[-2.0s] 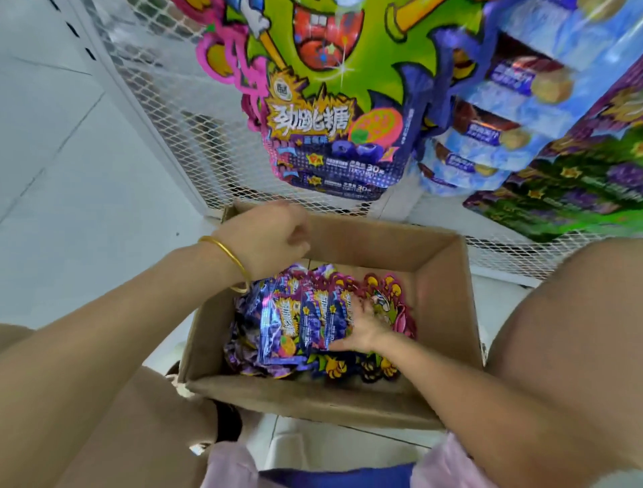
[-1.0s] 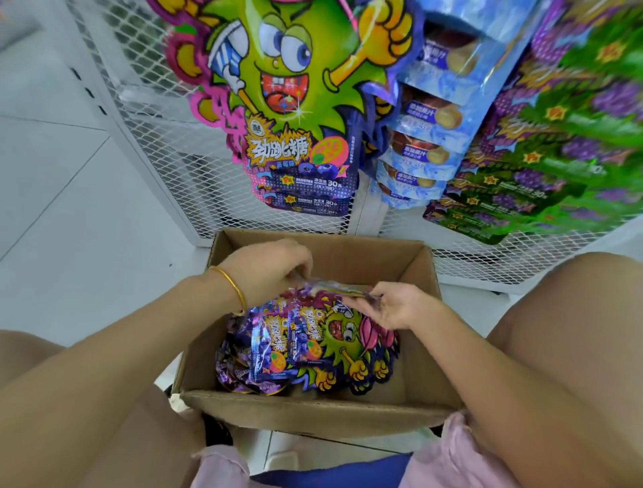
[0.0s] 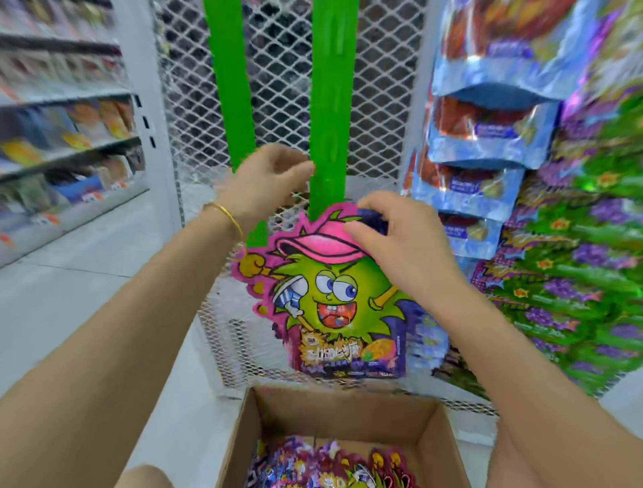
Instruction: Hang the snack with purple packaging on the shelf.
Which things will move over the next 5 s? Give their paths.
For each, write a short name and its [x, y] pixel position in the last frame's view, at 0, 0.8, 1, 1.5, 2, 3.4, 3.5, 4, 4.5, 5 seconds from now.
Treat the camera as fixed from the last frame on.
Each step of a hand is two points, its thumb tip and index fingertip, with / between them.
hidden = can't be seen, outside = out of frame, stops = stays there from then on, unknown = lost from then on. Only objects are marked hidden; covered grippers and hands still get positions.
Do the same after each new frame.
purple candy packet with green cartoon: [334, 300] [324, 266] [325, 272] [327, 334] stops
purple candy packet with green cartoon: outside outside outside outside outside [325, 467] [332, 451] [327, 259] [323, 220] [322, 238]
left hand: [314, 163]/[310, 164] [332, 146]/[322, 178] [326, 205]/[333, 190] [308, 412]/[312, 384] [299, 449]/[300, 426] [325, 414]/[321, 418] [328, 394]/[323, 399] [323, 114]/[320, 120] [327, 104]/[331, 99] [322, 103]/[323, 112]
right hand: [342, 221]/[346, 218] [335, 181]/[349, 180] [333, 201]/[352, 189] [346, 424]/[339, 406] outside [339, 422]/[336, 419] [335, 392]/[339, 395] [342, 164]/[345, 167] [346, 106]/[359, 104] [346, 135]/[358, 135]

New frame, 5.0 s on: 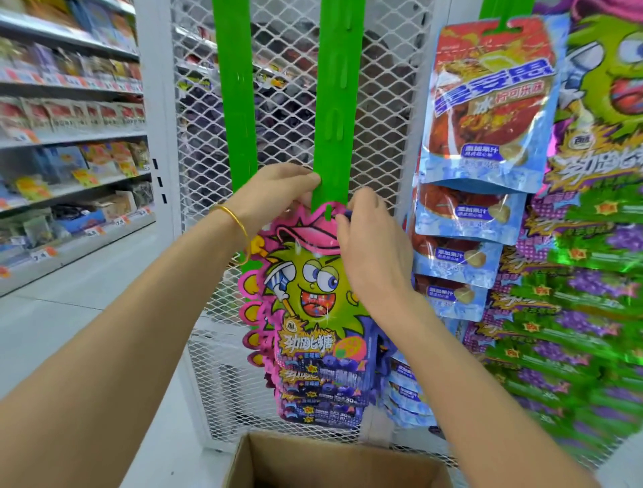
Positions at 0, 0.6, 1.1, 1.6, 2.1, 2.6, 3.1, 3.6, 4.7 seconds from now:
purple candy packet with green cartoon: [318, 294] [325, 367] stops
purple candy packet with green cartoon: outside outside outside outside outside outside outside outside [318, 226]
left hand: [320, 176]/[321, 180] [288, 348]/[287, 309] outside/[274, 476] outside/[275, 475] outside/[283, 479] outside outside/[276, 487] outside/[309, 448] [337, 115]/[327, 136]
right hand: [341, 204]/[352, 203] [331, 383]/[321, 367] outside outside outside outside outside/[382, 484] [314, 479]/[317, 469] [342, 140]/[343, 136]

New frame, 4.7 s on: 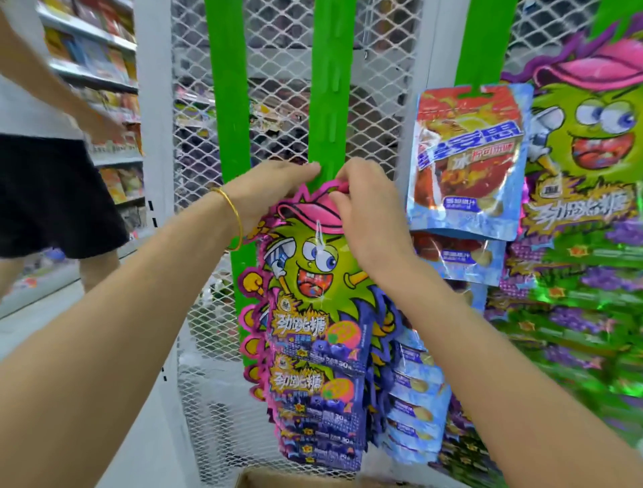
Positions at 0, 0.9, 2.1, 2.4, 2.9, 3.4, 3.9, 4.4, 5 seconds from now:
purple candy packet with green cartoon: [315, 274] [320, 283] hidden hidden hidden hidden hidden hidden [331, 357]
left hand: [331, 165]/[321, 182] [329, 170]/[318, 198] outside outside outside outside outside outside [323, 453]/[307, 448]
right hand: [335, 188]/[337, 184] [333, 201]/[333, 192] outside outside outside outside outside outside [323, 428]/[346, 429]

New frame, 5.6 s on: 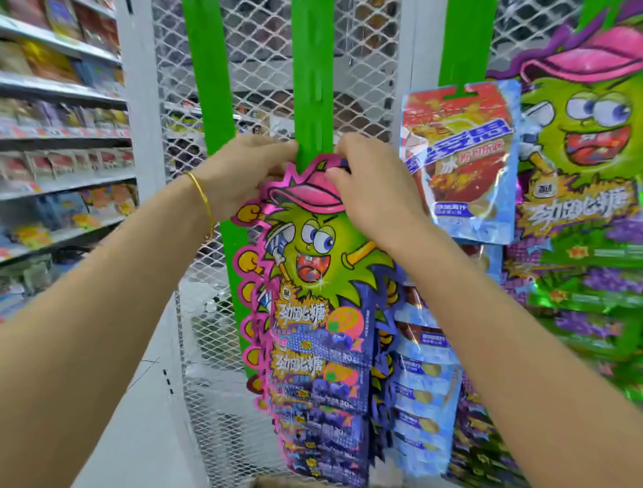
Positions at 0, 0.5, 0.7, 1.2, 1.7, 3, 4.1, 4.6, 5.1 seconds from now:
purple candy packet with green cartoon: [313, 257] [311, 245] [314, 261] [316, 346] stops
purple candy packet with green cartoon: hidden hidden hidden hidden outside outside outside [324, 228] [315, 206]
left hand: [299, 144]/[297, 160] [304, 150]/[305, 161] [306, 151]/[305, 163] [284, 248]/[273, 201] outside outside [313, 452]/[309, 452] [303, 92]/[296, 110] [305, 93]/[302, 112]
right hand: [326, 164]/[333, 161] [323, 147]/[329, 145] [320, 168]/[329, 163] [320, 226]/[323, 207] outside outside [333, 435]/[349, 438] [325, 121]/[332, 120] [315, 100]/[330, 91]

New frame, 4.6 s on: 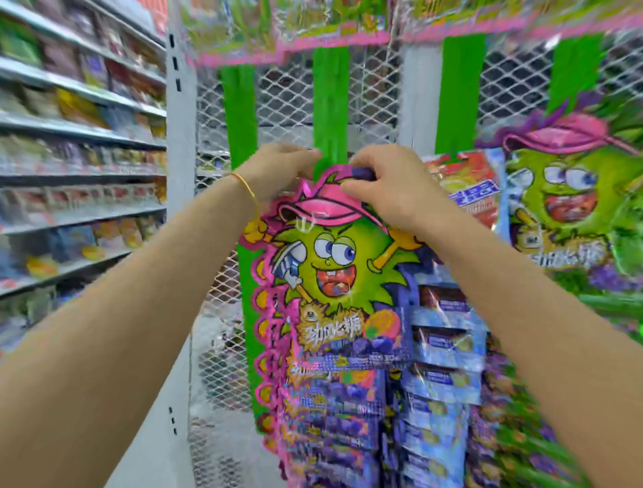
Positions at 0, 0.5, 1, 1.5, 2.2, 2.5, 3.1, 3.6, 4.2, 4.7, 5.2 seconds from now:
purple candy packet with green cartoon: [336, 270] [325, 247] [321, 275] [330, 342] stops
purple candy packet with green cartoon: hidden hidden hidden hidden outside outside outside outside [346, 249] [328, 215] [326, 241]
left hand: [320, 155]/[315, 170] [321, 155]/[319, 171] [320, 192]/[318, 175] outside outside outside outside outside [321, 126]/[321, 134] [312, 121]/[315, 135] [311, 166]/[318, 150]
right hand: [341, 181]/[345, 179] [331, 162]/[344, 155] [328, 202]/[344, 183] outside outside outside outside outside [355, 158]/[364, 164] [335, 124]/[344, 117] [331, 158]/[348, 145]

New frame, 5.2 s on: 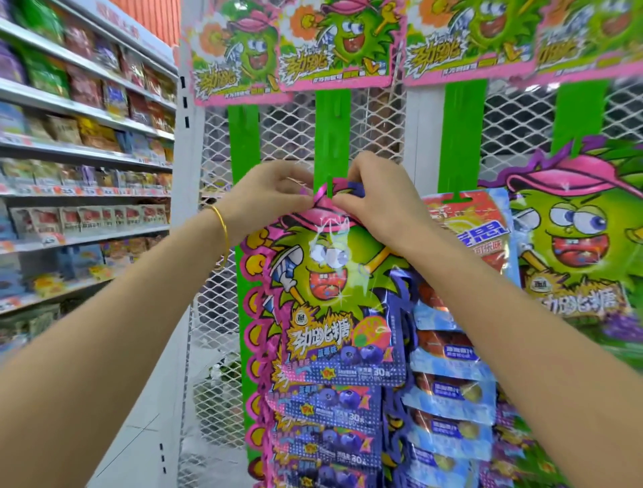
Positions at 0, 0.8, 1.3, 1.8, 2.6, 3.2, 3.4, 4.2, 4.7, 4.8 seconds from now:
purple candy packet with green cartoon: [328, 274] hidden hidden hidden hidden [327, 315] stops
purple candy packet with green cartoon: outside outside outside outside outside outside [346, 448] [321, 199] [327, 207] [328, 204]
left hand: [313, 201]/[320, 186] outside outside outside outside outside [312, 290]/[317, 279] [311, 111]/[319, 121] [311, 120]/[312, 120] [318, 123]/[315, 126]
right hand: [333, 194]/[350, 182] outside outside outside outside outside [350, 319]/[382, 334] [335, 118]/[342, 113] [334, 131]/[347, 111] [333, 126]/[345, 106]

